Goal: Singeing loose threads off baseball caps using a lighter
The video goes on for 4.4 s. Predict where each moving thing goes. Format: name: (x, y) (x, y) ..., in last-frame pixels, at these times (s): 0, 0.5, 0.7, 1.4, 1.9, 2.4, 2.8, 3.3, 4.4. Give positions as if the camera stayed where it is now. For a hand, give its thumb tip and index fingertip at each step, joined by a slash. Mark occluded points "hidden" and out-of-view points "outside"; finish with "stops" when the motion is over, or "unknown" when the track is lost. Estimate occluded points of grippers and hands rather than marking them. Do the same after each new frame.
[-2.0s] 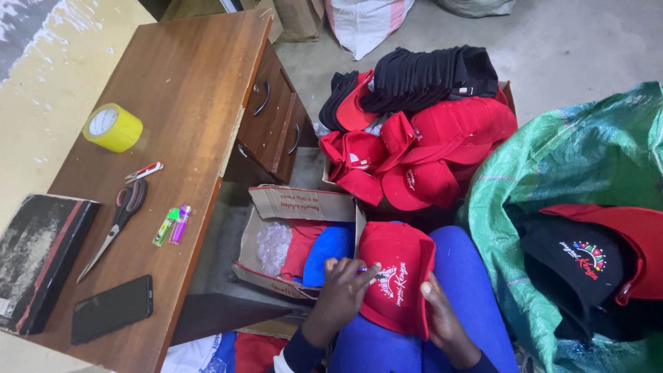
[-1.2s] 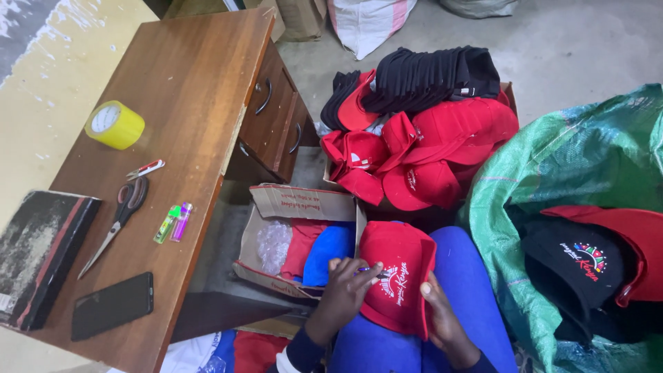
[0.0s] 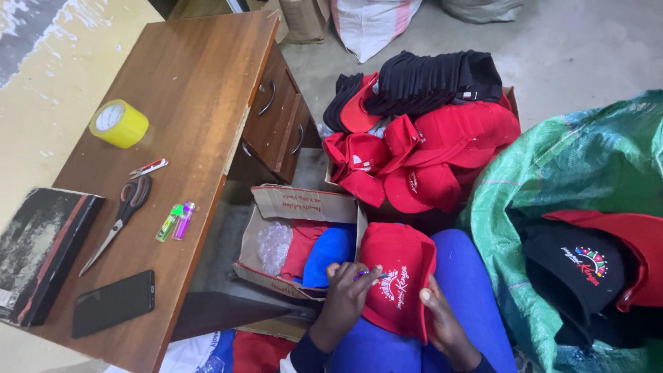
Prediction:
small purple thread snips: (371, 275) (372, 272) (373, 274) (372, 299) (382, 303) (383, 298) stops
left hand: (371, 285)/(383, 267) (374, 284)/(385, 268) (376, 284)/(386, 267) (378, 306)/(376, 284) (390, 308)/(383, 286) (392, 302)/(384, 284) (393, 301)/(387, 286) (393, 301)/(386, 285) (390, 298)/(383, 281)
right hand: (421, 293)/(413, 266) (423, 292)/(414, 265) (423, 292)/(413, 265) (444, 286)/(419, 275) (455, 283)/(431, 270) stops

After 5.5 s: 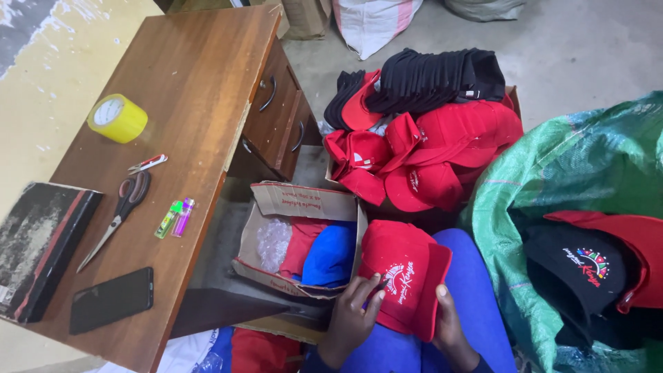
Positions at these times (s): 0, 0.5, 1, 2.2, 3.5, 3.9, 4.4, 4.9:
small purple thread snips: (376, 289) (375, 289) (380, 286) (375, 284) (374, 277) (373, 273) (374, 268) (379, 268)
left hand: (380, 295)/(380, 277) (380, 294)/(380, 276) (383, 294)/(383, 274) (382, 288)/(382, 270) (373, 288)/(382, 273) (376, 286)/(384, 272) (380, 278)/(387, 266) (381, 277)/(390, 267)

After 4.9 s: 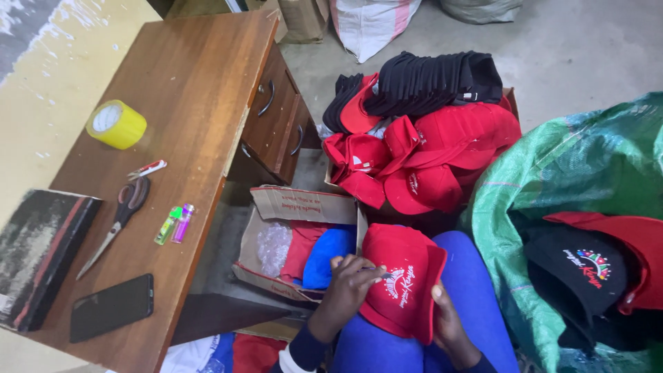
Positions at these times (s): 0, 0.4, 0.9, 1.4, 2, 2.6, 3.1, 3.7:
small purple thread snips: (377, 274) (382, 281) (385, 299) (385, 296) (383, 291) (387, 287) (384, 293) (384, 292)
left hand: (379, 282)/(388, 272) (383, 289)/(387, 269) (394, 300)/(389, 282) (393, 298)/(390, 281) (388, 295)/(390, 279) (394, 295)/(388, 276) (391, 299)/(392, 281) (389, 298)/(391, 280)
right hand: (436, 292)/(424, 269) (433, 295)/(423, 272) (424, 305)/(419, 271) (428, 302)/(421, 272) (430, 300)/(422, 272) (417, 314)/(422, 275) (425, 308)/(422, 273) (426, 306)/(421, 274)

